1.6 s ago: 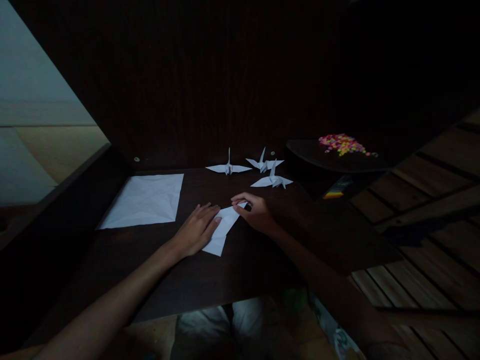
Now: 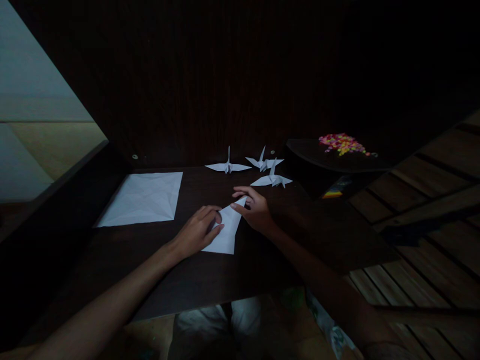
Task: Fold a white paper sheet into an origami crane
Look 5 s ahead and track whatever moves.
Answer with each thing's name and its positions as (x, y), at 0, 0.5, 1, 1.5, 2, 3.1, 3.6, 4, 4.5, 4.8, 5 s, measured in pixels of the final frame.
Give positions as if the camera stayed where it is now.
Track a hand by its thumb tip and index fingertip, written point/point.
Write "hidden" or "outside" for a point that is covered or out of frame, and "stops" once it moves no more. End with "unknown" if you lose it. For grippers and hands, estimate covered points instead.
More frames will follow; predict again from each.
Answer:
partly folded white origami paper: (225, 227) (225, 229) (225, 229) (225, 231) (226, 230) (226, 231) (226, 232) (225, 237) (227, 236) (223, 229) (223, 223)
left hand: (222, 226)/(221, 225) (222, 228)/(223, 225) (222, 228)/(224, 224) (223, 230)/(225, 225) (223, 229)/(224, 222) (223, 230)/(225, 223) (223, 231)/(226, 220) (225, 231)/(221, 220) (221, 220)/(218, 226) (215, 213)/(213, 219) (215, 211)/(213, 210)
right hand: (232, 206)/(233, 191) (234, 199)/(238, 191) (235, 197)/(238, 196) (239, 192)/(241, 198) (242, 195)/(242, 200) (236, 199)/(235, 205) (235, 201)/(234, 203) (231, 206)/(231, 209) (228, 224)/(240, 223) (226, 220)/(231, 218) (227, 214)/(225, 206)

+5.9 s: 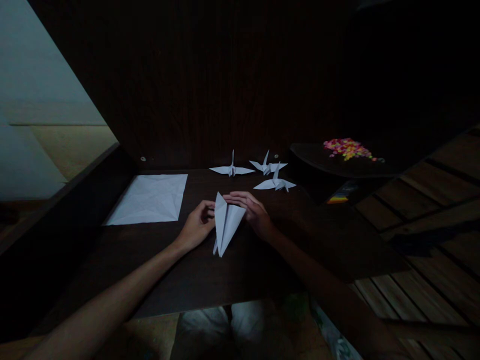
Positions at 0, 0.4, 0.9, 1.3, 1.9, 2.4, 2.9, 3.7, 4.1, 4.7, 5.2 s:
partly folded white origami paper: (227, 221) (228, 221) (231, 219) (228, 227) (229, 229) stops
left hand: (222, 216)/(220, 210) (222, 220)/(222, 221) (222, 227)/(230, 213) (210, 222)/(225, 213) (227, 238)/(231, 227) (224, 231)/(228, 229) (228, 243)/(228, 228) (227, 245)/(228, 229) (226, 243)/(227, 229) (222, 237)/(224, 239) (222, 243)/(223, 243)
right hand: (244, 199)/(231, 196) (238, 209)/(225, 196) (227, 215)/(223, 200) (227, 225)/(222, 220) (227, 237)/(222, 221) (233, 256)/(220, 224) (239, 260)/(221, 224) (235, 256)/(220, 225) (234, 254)/(221, 225) (231, 251)/(221, 230) (238, 253)/(225, 229)

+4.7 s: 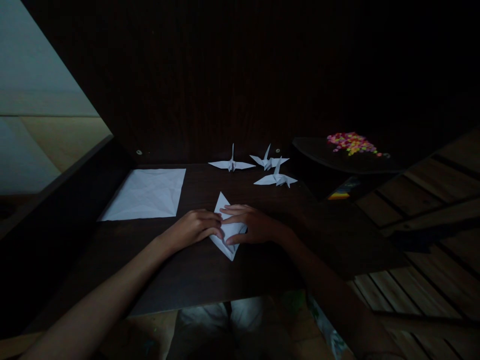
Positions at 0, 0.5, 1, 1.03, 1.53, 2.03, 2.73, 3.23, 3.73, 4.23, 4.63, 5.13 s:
left hand: (221, 234)/(223, 236) (221, 239)/(222, 240) (220, 226)/(221, 223) (220, 226)/(222, 222) (217, 226)/(223, 225) (217, 233)/(219, 233) (220, 232)/(220, 230) (220, 228)/(226, 225) (223, 230)/(227, 228) (223, 229)/(225, 229) (223, 226)/(227, 212) (228, 238)/(224, 227)
right hand: (230, 248)/(220, 226) (237, 250)/(224, 225) (232, 229)/(226, 222) (232, 228)/(226, 220) (234, 222)/(229, 222) (236, 236)/(231, 232) (234, 233)/(230, 228) (232, 226)/(227, 224) (231, 225)/(228, 224) (230, 224)/(228, 223) (230, 219)/(229, 214) (232, 218)/(228, 198)

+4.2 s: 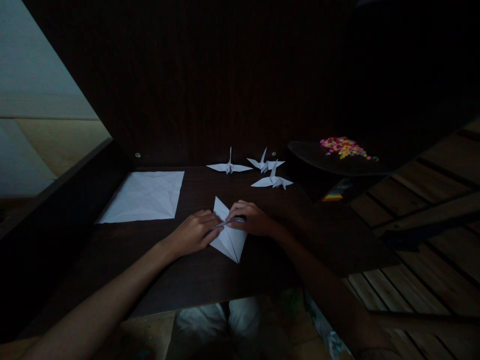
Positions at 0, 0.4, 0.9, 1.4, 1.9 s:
left hand: (222, 230)/(223, 230) (222, 227)/(226, 213) (227, 238)/(222, 228) (224, 248)/(229, 225) (223, 244)/(231, 225)
right hand: (228, 225)/(227, 224) (228, 220)/(227, 216) (230, 219)/(226, 200) (229, 219)/(226, 203) (230, 218)/(227, 204)

